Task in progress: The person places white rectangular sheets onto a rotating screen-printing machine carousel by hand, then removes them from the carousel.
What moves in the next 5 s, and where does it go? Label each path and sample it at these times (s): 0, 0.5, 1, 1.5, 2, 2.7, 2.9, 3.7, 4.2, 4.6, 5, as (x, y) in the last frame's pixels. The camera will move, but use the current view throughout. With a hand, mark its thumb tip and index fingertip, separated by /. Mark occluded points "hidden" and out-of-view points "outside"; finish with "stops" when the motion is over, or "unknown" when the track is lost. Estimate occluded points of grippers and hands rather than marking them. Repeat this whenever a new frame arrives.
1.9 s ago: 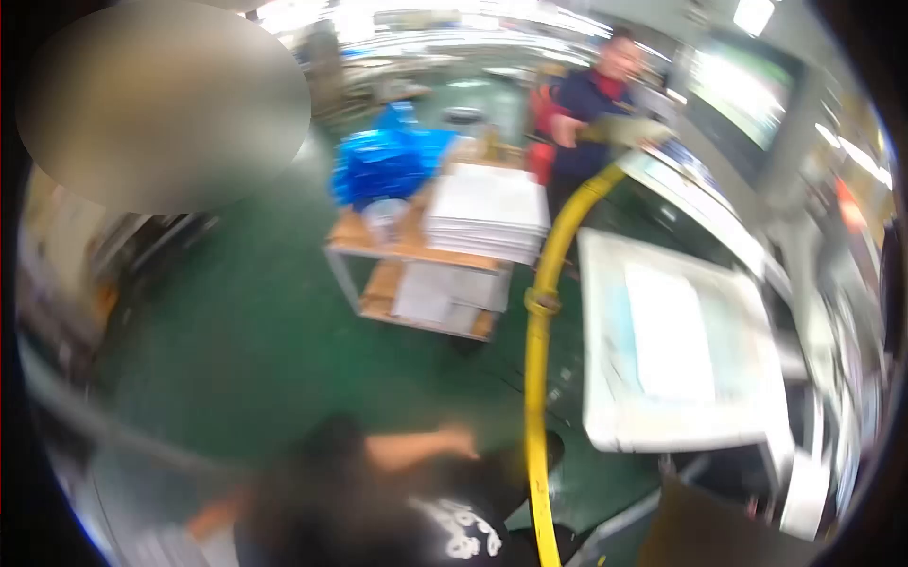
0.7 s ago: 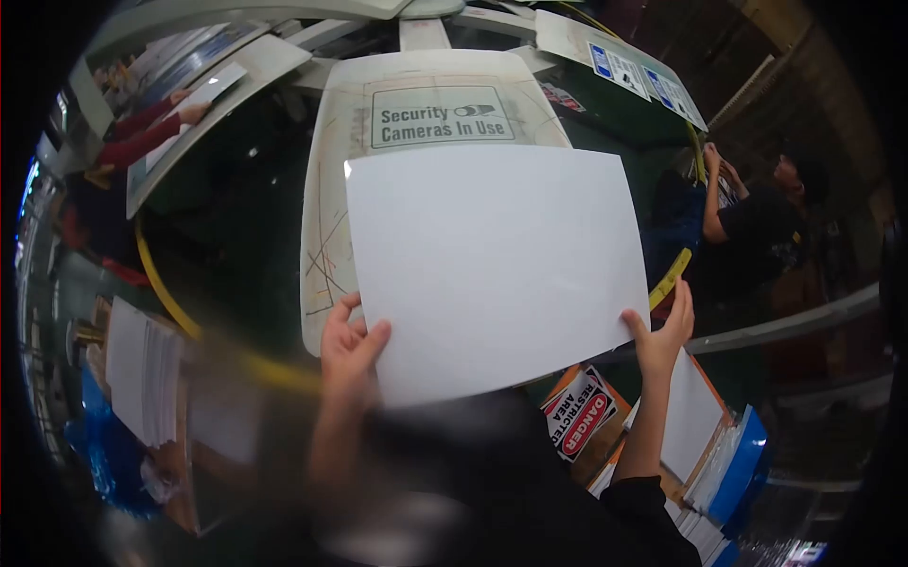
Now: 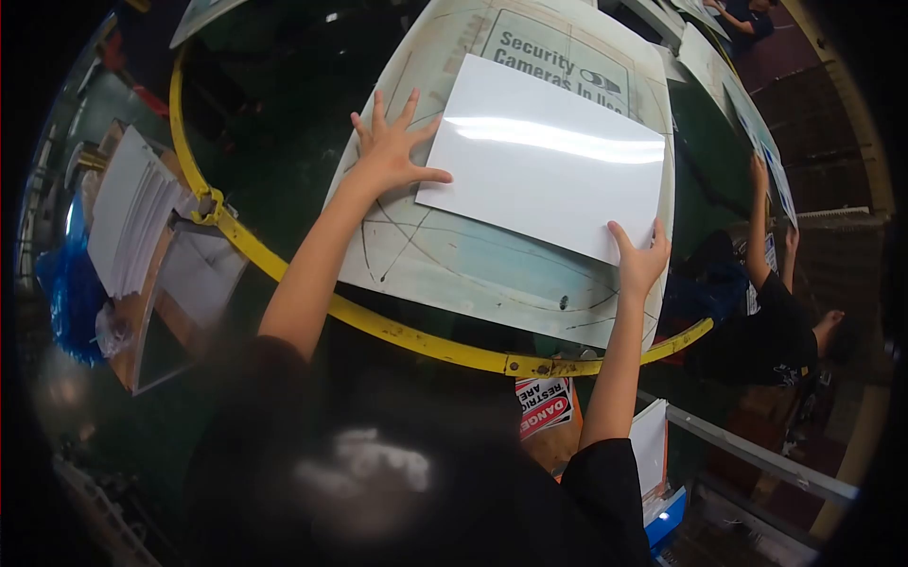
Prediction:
glossy white rectangular sheet: (548, 159) (547, 161) (551, 162) (549, 160) (559, 166) (566, 174) stops
glossy white rectangular sheet: (648, 447) (648, 447) (648, 447) (648, 447) (648, 447) (648, 447) (653, 511) outside (514, 498) (501, 417) (537, 404)
left hand: (446, 185)/(437, 124) (447, 189)/(441, 122) (455, 187)/(448, 126) (454, 186)/(450, 131) (471, 183)/(495, 156) (478, 492)/(530, 506) (478, 500)/(524, 512) outside/(602, 554) (294, 459)/(347, 414) (331, 398)/(372, 358) (400, 381)/(431, 348)
right hand: (613, 224)/(657, 223) (614, 224)/(658, 219) (615, 224)/(658, 218) (613, 227)/(654, 222) (620, 268)/(639, 246) (595, 487)/(618, 472) (598, 489)/(616, 478) outside (592, 519)/(679, 489) (757, 407)/(740, 389) (809, 405)/(820, 382)

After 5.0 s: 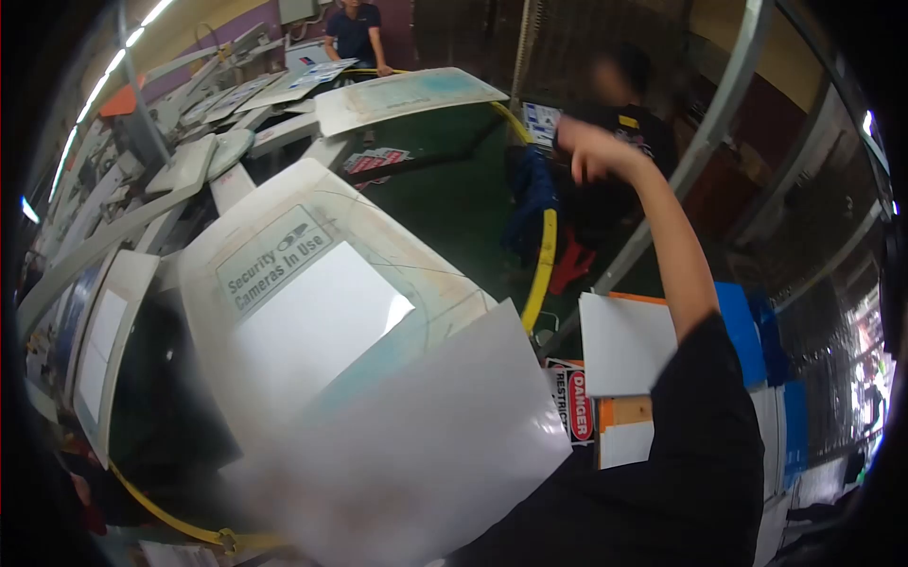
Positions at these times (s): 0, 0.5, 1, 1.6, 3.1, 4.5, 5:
glossy white rectangular sheet: (411, 442) (433, 443) (467, 414) (544, 420) (457, 391) (476, 490) (492, 483)
left hand: (320, 504)/(335, 479) (325, 522)/(338, 497) (375, 453)/(389, 433) (457, 439)/(464, 420) (345, 485)/(359, 464) (307, 510)/(360, 506) (312, 502)/(360, 506)
right hand: (575, 159)/(567, 136) (564, 379)/(555, 344) (570, 431)/(557, 388) (625, 464)/(619, 417) (608, 365)/(557, 336) (543, 337)/(487, 389) (542, 344)/(493, 378)

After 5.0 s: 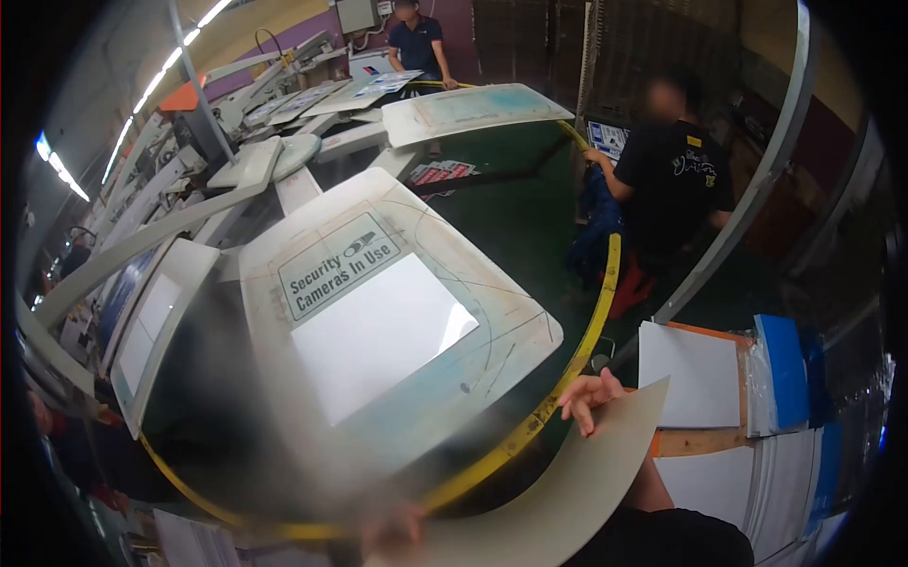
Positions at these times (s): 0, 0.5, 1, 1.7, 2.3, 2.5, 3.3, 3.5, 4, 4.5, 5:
glossy white rectangular sheet: (553, 499) (524, 438) (539, 462) (570, 485) (514, 439) (553, 500) (515, 472) (506, 495) (462, 524) (445, 539) (480, 491)
left hand: (368, 504)/(415, 512) (359, 480)/(388, 469) (362, 482)/(392, 464) (410, 474)/(454, 472) (373, 484)/(412, 470) (387, 490)/(434, 485) (382, 519)/(373, 513) (371, 542)/(370, 537) (358, 561)/(357, 557) (374, 555)/(371, 556) (359, 538)/(337, 529)
right hand: (614, 369)/(565, 398) (621, 362)/(577, 367) (639, 351)/(592, 359) (617, 362)/(582, 372) (620, 368)/(591, 371) (614, 372)/(573, 383) (614, 353)/(598, 317) (671, 342)/(732, 282) (693, 386)/(790, 363) (595, 408)/(582, 382) (621, 410)/(557, 409)

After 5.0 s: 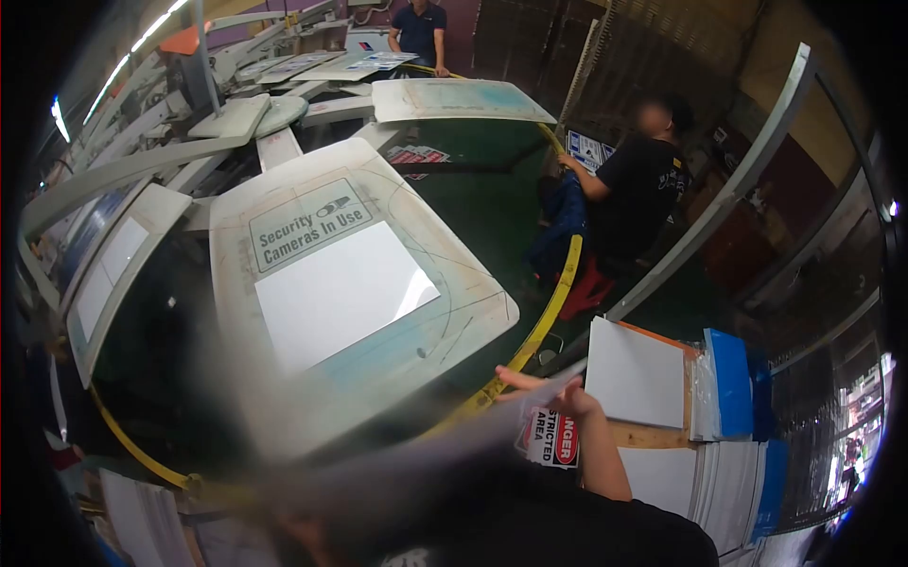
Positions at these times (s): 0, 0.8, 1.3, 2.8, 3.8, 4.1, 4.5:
glossy white rectangular sheet: (433, 451) (451, 357) (421, 396) (418, 376) (348, 297) (348, 300) (351, 305)
left hand: (308, 497)/(285, 487) (316, 471)/(324, 450) (280, 459)/(338, 445) (348, 453)/(336, 444) (326, 364)/(291, 336) stops
right hand: (574, 380)/(511, 377) (570, 356)/(546, 336) (548, 340)/(516, 325) (512, 372)/(522, 339) (423, 294)/(438, 254) (425, 297)/(438, 258) (428, 299)/(442, 261)

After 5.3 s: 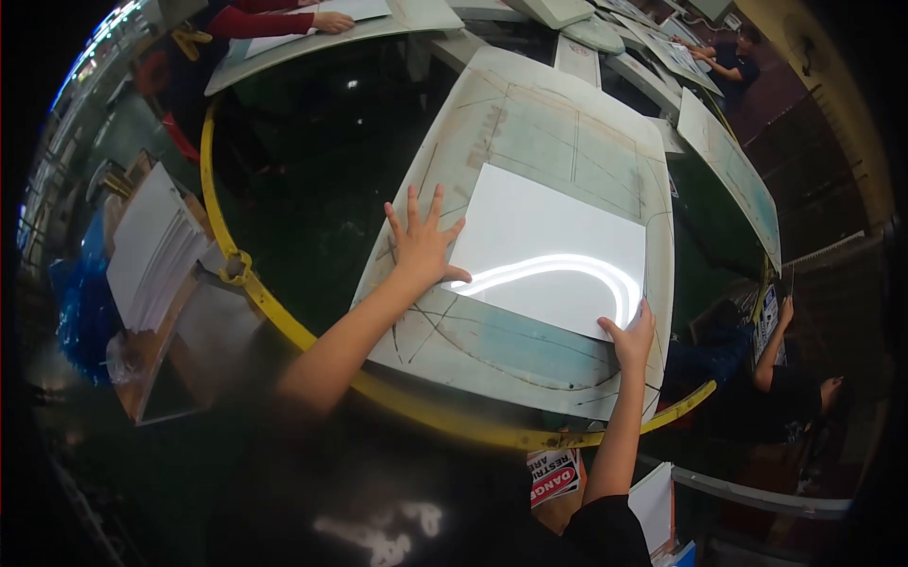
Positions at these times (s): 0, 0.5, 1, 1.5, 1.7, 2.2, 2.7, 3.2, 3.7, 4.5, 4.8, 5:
glossy white rectangular sheet: (550, 252) (576, 289) (621, 319) stops
glossy white rectangular sheet: (651, 505) (651, 505) (651, 505) (642, 528) (644, 530) outside (608, 429) (520, 530) (532, 472) (532, 502) (542, 457) (543, 439)
left hand: (466, 281)/(463, 223) (464, 274)/(459, 230) (365, 430)/(367, 420) (405, 460)/(421, 465) (403, 468)/(419, 473) (547, 557)/(582, 518) (469, 480)/(483, 458) (374, 455)/(378, 425) (300, 464)/(398, 445) (381, 428)/(448, 466) (379, 409)/(455, 431) (344, 434)/(419, 457)
right hand: (602, 322)/(644, 302) (597, 326)/(622, 304) (587, 525)/(637, 502) (594, 529)/(620, 521) (611, 540)/(629, 533) outside (595, 532)/(683, 503) (628, 541)/(623, 499) (601, 498)/(612, 468) (676, 495)/(626, 453) (673, 492)/(647, 444) (674, 483)/(668, 450)

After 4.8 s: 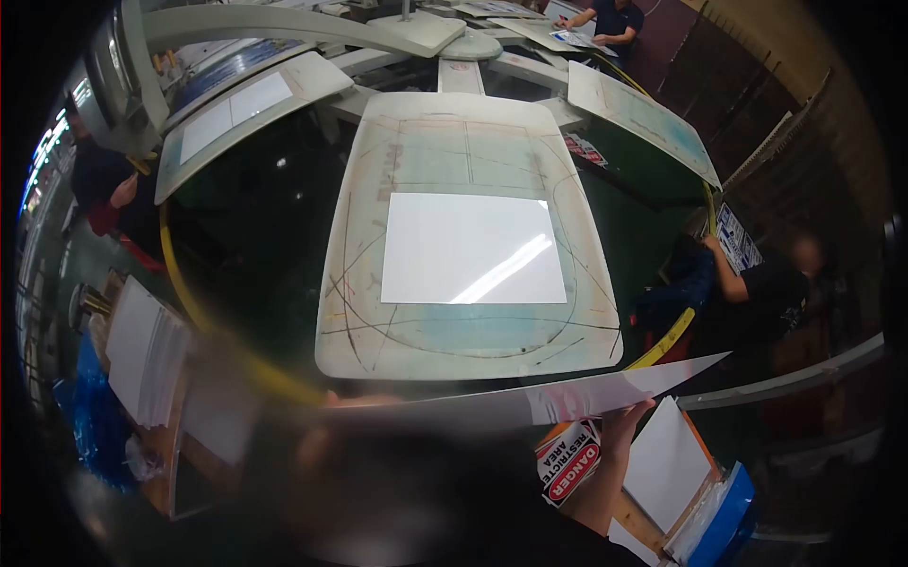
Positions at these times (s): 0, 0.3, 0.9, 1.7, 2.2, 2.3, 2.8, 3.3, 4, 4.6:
glossy white rectangular sheet: (497, 407) (489, 389) (485, 375) (515, 356) (513, 379) (509, 370) (491, 269) (462, 247) (460, 249) (457, 252)
left hand: (331, 382)/(404, 396) (315, 416)/(385, 430) (305, 404)/(367, 405) (337, 379)/(366, 365) (416, 397)/(402, 378) (417, 392)/(401, 369) (428, 306)/(410, 263) (409, 290)/(394, 237) (406, 289)/(391, 239) (406, 290)/(392, 245)
right hand: (660, 408)/(618, 376) (656, 400)/(640, 374) (645, 393)/(627, 366) (641, 387)/(628, 381) (607, 404)/(622, 389) (603, 394)/(620, 380) (571, 308)/(601, 282) unknown

